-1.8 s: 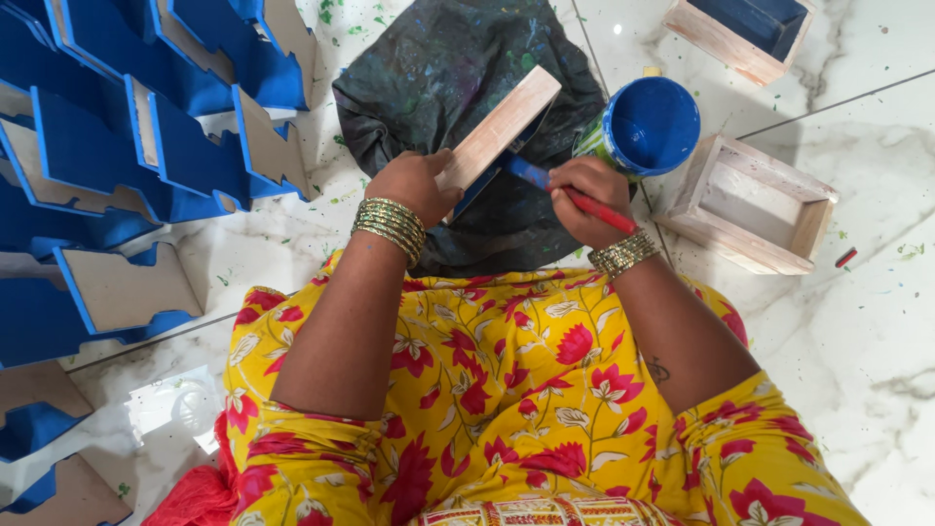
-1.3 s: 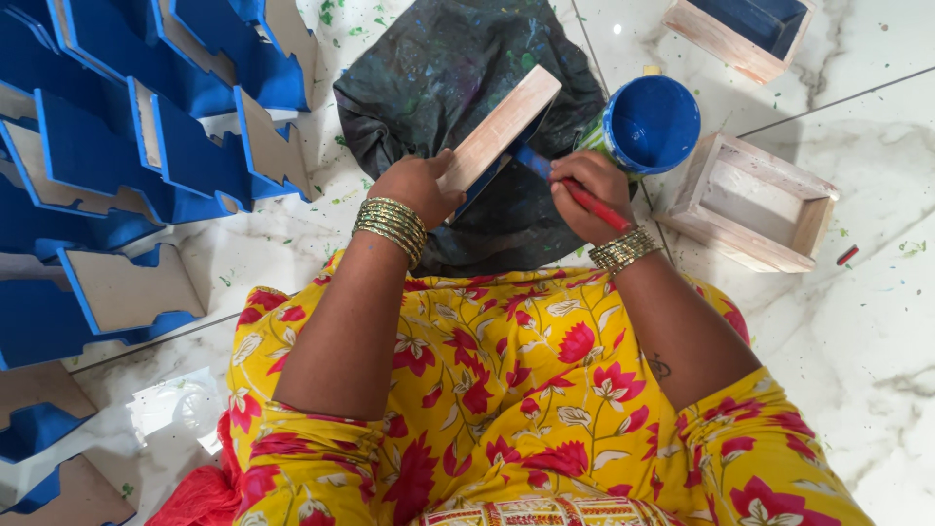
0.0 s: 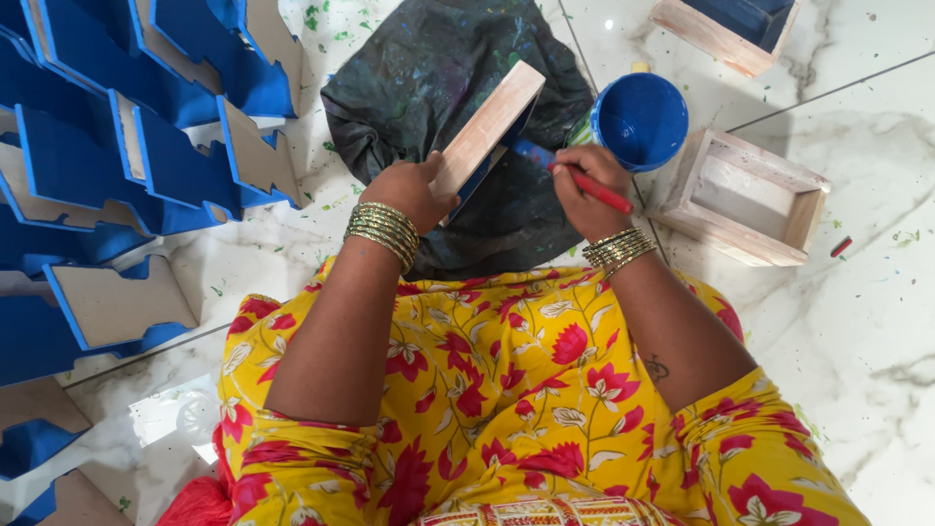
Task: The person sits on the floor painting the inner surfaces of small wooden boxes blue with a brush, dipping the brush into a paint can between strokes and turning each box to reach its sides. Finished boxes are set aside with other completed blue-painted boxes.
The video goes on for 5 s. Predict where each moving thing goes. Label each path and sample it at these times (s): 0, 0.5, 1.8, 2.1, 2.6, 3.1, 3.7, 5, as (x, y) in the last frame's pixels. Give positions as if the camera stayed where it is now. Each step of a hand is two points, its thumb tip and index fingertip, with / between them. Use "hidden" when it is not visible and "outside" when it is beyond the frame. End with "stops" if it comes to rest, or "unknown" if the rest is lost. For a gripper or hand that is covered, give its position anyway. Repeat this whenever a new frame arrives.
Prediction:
small wooden box with blue interior: (484, 139) (483, 138) (462, 140) (464, 138) (462, 138) (454, 135) stops
red-handled paintbrush: (570, 175) (575, 178) (595, 184) (591, 183) (576, 187) (584, 188) (589, 176) (588, 182)
left hand: (455, 203)/(437, 151) (455, 205)/(438, 151) (427, 167)/(403, 144) (429, 158)/(400, 115) (426, 161)/(396, 117) (423, 157)/(392, 110) stops
right hand: (560, 167)/(564, 161) (567, 169)/(569, 163) (591, 176)/(591, 171) (585, 172)/(581, 167) (569, 177)/(563, 173) (580, 179)/(574, 179) (586, 169)/(580, 165) (593, 173)/(584, 172)

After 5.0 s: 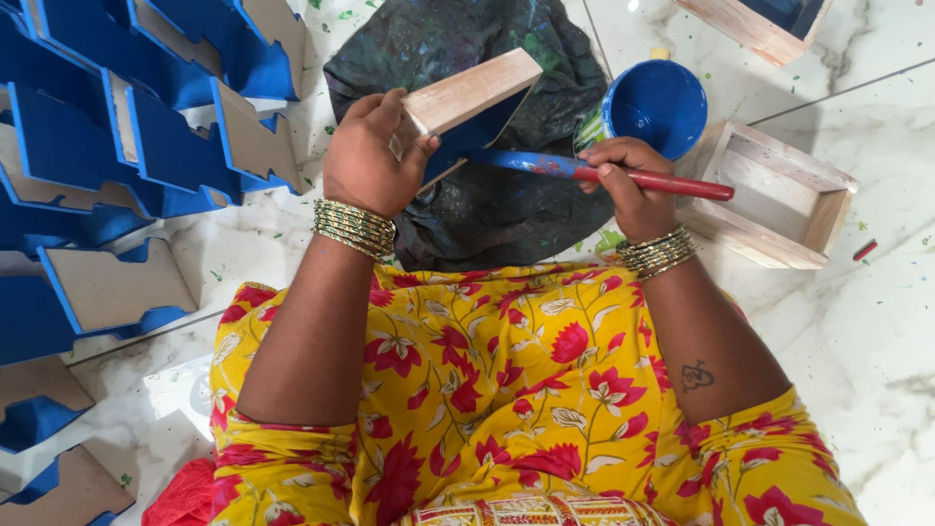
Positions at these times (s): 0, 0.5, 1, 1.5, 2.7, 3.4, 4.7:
small wooden box with blue interior: (465, 115) (464, 115) (463, 114) (462, 116) (459, 116) (459, 116) (439, 115)
red-handled paintbrush: (599, 174) (604, 175) (596, 175) (587, 184) (591, 180) (569, 184) (585, 164)
left hand: (432, 141)/(402, 92) (431, 139)/(400, 91) (431, 136)/(401, 90) (429, 139)/(399, 92) (425, 139)/(396, 93) (427, 134)/(397, 91) (403, 109)/(372, 92)
right hand: (604, 164)/(595, 163) (604, 169)/(596, 167) (593, 173)/(585, 171) (588, 179)/(580, 175) (593, 173)/(585, 171) (572, 183)/(567, 178) (587, 161)/(585, 155)

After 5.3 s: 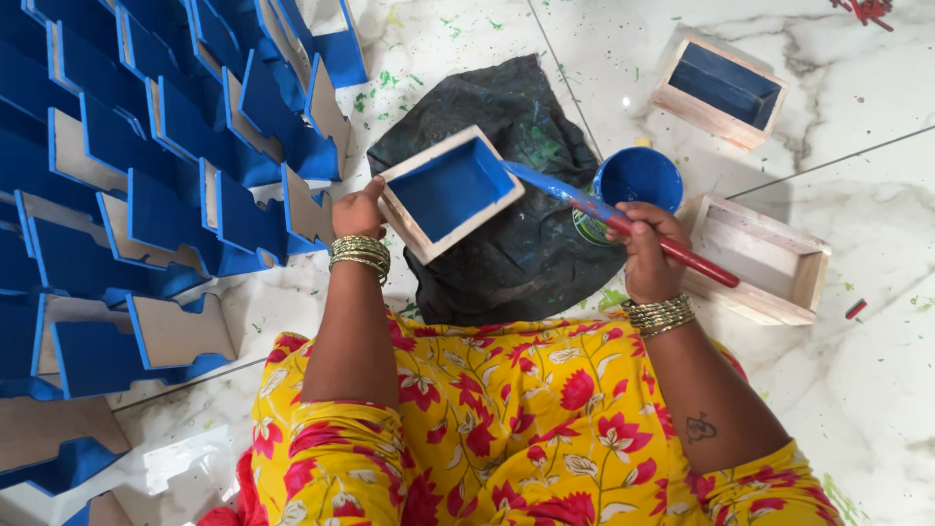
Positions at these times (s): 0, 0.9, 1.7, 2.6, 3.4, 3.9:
small wooden box with blue interior: (447, 193) (472, 214) (478, 211) (477, 215) (461, 220) (461, 186)
red-handled paintbrush: (618, 222) (553, 240) (544, 239) (603, 245) (502, 291) (620, 253)
left hand: (380, 172)/(384, 192) (420, 176)/(406, 202) (437, 180)/(416, 204) (428, 185)/(414, 190) (407, 207)/(405, 188) (414, 169)/(394, 172)
right hand: (639, 223)/(633, 213) (544, 251)/(543, 236) (532, 243)/(533, 228) (597, 245)/(598, 237) (498, 304)/(491, 290) (648, 254)/(636, 244)

